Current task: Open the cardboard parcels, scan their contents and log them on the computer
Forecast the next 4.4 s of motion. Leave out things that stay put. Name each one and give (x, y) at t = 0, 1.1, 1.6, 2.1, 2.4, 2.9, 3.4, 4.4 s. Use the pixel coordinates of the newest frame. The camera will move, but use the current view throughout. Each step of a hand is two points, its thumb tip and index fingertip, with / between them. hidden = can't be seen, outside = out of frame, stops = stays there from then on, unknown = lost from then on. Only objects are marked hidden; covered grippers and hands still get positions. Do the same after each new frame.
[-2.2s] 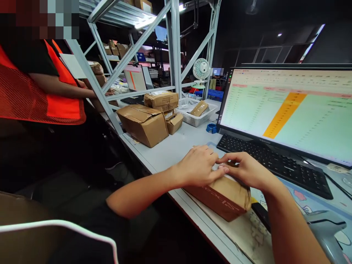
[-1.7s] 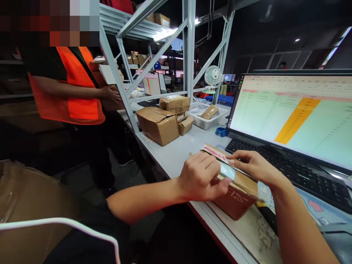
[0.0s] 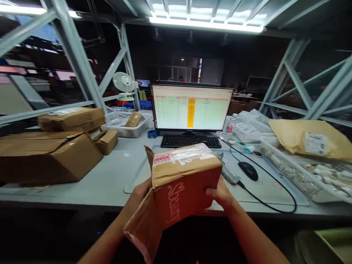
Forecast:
pink and light blue product box: hidden hidden hidden hidden (166, 163) (169, 167) (178, 178) (160, 169)
grey barcode scanner: (228, 172) (228, 172) (228, 172) (228, 172) (225, 167) (228, 159) (226, 163) (223, 169)

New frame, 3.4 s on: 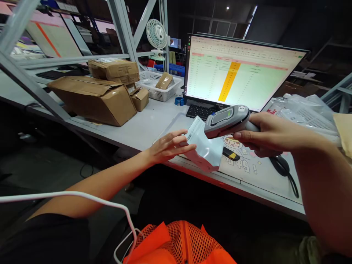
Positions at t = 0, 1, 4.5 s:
pink and light blue product box: (203, 145) (183, 134) (177, 135)
grey barcode scanner: (253, 147) (245, 152) (245, 152)
black computer mouse: (279, 164) (273, 156) (276, 160)
left hand: (181, 145)/(195, 148) (176, 138)/(165, 124) (177, 142)/(172, 141)

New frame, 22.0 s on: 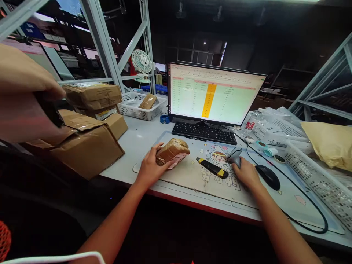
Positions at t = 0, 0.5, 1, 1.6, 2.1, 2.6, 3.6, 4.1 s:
grey barcode scanner: (237, 159) (242, 165) stops
small taped cardboard parcel: (173, 153) (172, 153) (171, 154) (177, 156) (181, 160) (180, 159) (173, 155) (187, 157)
black and yellow utility knife: (213, 168) (213, 168) (213, 168) (215, 166) (209, 156) (208, 155) (209, 151) (204, 155)
left hand: (172, 161)/(165, 145) (171, 165)/(162, 150) (170, 164)/(162, 152) (173, 166)/(163, 149) (177, 171)/(168, 154) (178, 169)/(167, 154) (176, 161)/(166, 146) (189, 162)/(186, 145)
right hand: (234, 163)/(238, 160) (229, 141)/(226, 137) (216, 140)/(220, 139) (209, 164)/(209, 161) (203, 153)/(203, 157) (201, 154)/(201, 158) (206, 154)/(205, 150) (204, 158)/(202, 147)

